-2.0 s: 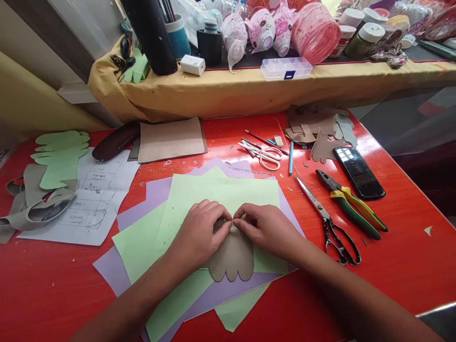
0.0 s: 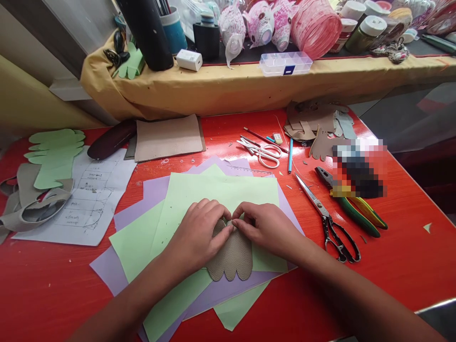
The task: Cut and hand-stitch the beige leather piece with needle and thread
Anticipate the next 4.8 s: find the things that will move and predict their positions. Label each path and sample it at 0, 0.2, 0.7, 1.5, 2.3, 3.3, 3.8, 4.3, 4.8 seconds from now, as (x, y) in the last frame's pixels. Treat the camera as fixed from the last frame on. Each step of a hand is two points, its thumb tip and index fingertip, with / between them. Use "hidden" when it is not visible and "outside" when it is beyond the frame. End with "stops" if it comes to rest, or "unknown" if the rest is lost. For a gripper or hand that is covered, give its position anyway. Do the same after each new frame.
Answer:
beige leather piece: (229, 255) (229, 254) (229, 255) (229, 255) (229, 255) (228, 258) (220, 252) stops
left hand: (230, 223)/(229, 224) (229, 223)/(229, 224) (227, 222)/(229, 224) (228, 222)/(229, 224) (228, 222)/(229, 224) (229, 222)/(228, 224) (246, 176)/(253, 167) (256, 135)/(258, 140) (260, 146)/(257, 149)

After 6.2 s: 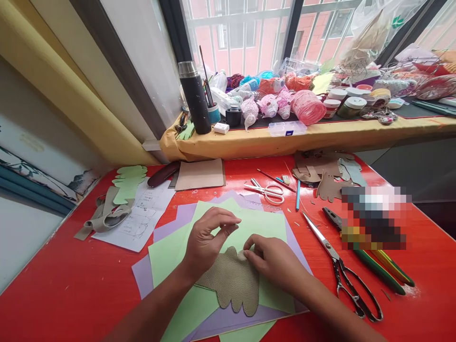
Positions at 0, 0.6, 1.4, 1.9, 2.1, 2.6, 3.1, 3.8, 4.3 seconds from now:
small dark metal rod tool: (236, 225) (234, 217) (227, 213) (231, 215) (228, 209) (219, 202) (222, 205) (223, 207) (226, 210)
sewing needle with thread: (289, 169) (289, 169) (291, 162) (288, 147) (274, 161) (239, 207) (233, 212) stops
left hand: (236, 224)/(242, 223) (233, 221)/(234, 219) (228, 217)/(228, 214) (230, 219)/(235, 217) (224, 212)/(231, 209) (212, 203)/(223, 197) (213, 206)/(227, 200) (212, 207)/(226, 201) (213, 208)/(229, 205)
right hand: (248, 253)/(245, 254) (277, 212)/(278, 217) (285, 168)/(289, 162) (289, 144)/(290, 150) (274, 159)/(275, 166) (244, 207)/(240, 212) (236, 211)/(235, 219) (239, 212)/(237, 220) (238, 212)/(240, 222)

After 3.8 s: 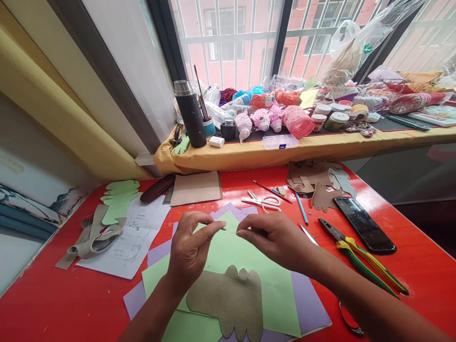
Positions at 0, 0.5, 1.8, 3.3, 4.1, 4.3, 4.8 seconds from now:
small dark metal rod tool: (223, 227) (226, 230) (227, 229) (212, 216) (219, 224) (221, 226) (224, 227)
sewing needle with thread: (234, 232) (236, 232) (234, 231) (241, 240) (242, 239) (243, 232) (243, 231)
left hand: (212, 226)/(227, 221) (213, 228)/(229, 225) (218, 227)/(231, 224) (215, 221)/(218, 209) (218, 225)/(222, 224) (221, 227)/(225, 226) (223, 228)/(229, 226)
right hand: (239, 232)/(238, 240) (239, 232)/(241, 241) (236, 232)/(238, 240) (242, 239)/(246, 248) (244, 237)/(247, 246) (247, 231)/(249, 240) (246, 230)/(249, 238)

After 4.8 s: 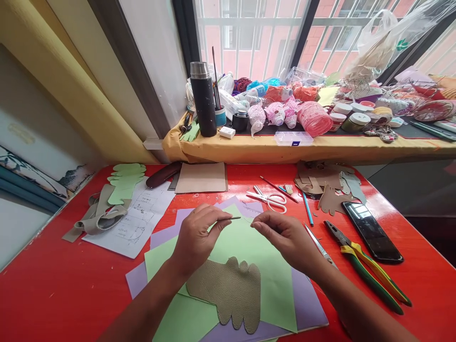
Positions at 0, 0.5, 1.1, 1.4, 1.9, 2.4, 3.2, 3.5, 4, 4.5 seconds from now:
small dark metal rod tool: (230, 219) (232, 220) (233, 221) (234, 222) (234, 222) (235, 224) (237, 229) (239, 230) (241, 230) (214, 210)
sewing needle with thread: (250, 224) (249, 227) (247, 229) (248, 229) (249, 231) (250, 232) (248, 235) (249, 235) (247, 233) (254, 235)
left hand: (229, 220)/(235, 218) (230, 221)/(236, 221) (230, 221)/(237, 221) (230, 222)/(237, 221) (226, 220)/(235, 220) (225, 221)/(236, 222) (220, 222)/(236, 224) (223, 224)/(239, 226) (226, 224)/(239, 226) (220, 205)/(217, 205)
right hand: (253, 224)/(254, 233) (253, 222)/(252, 234) (248, 225)/(250, 237) (250, 224)/(252, 237) (250, 227)/(254, 239) (249, 229)/(255, 241) (247, 233)/(253, 244) (247, 235)/(252, 245) (245, 233)/(251, 242) (251, 233)/(258, 246)

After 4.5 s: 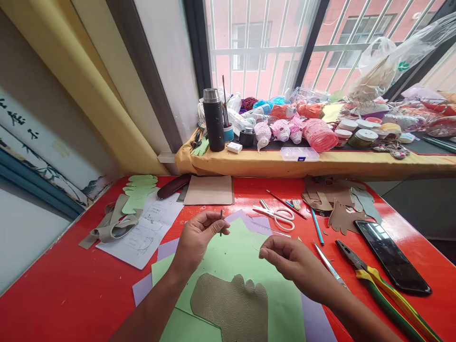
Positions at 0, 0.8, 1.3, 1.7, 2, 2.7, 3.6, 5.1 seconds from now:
beige leather piece: (232, 306) (232, 306) (232, 306) (232, 306) (232, 306) (247, 318) stops
small dark metal rod tool: (221, 223) (222, 223) (223, 223) (229, 226) (238, 239) (245, 271) stops
sewing needle with thread: (260, 252) (295, 203) (306, 195) (305, 198) (270, 244) (253, 274) (251, 278) (251, 280)
left hand: (227, 219)/(224, 219) (226, 220)/(223, 217) (228, 221)/(224, 218) (231, 225)/(230, 225) (243, 243)/(243, 241) (246, 274)/(247, 279) (248, 275)/(247, 281) (249, 279)/(246, 284)
right hand: (258, 249)/(264, 263) (295, 200)/(296, 208) (310, 193)/(311, 191) (310, 204)/(308, 201) (272, 247)/(268, 250) (259, 278)/(255, 278) (257, 282)/(254, 281) (256, 284)/(254, 282)

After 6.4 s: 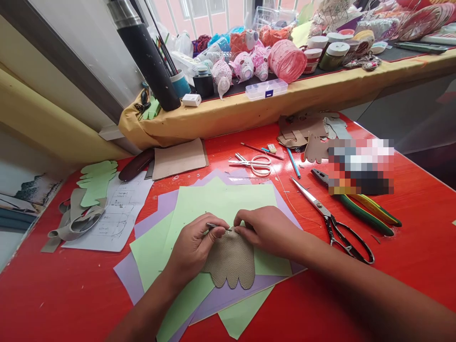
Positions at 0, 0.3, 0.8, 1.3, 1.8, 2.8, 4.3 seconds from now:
small dark metal rod tool: (215, 226) (217, 226) (218, 226) (220, 227) (222, 227) stops
left hand: (223, 225)/(229, 231) (226, 226)/(232, 233) (227, 226)/(232, 233) (229, 226)/(234, 232) (231, 226)/(235, 233) stops

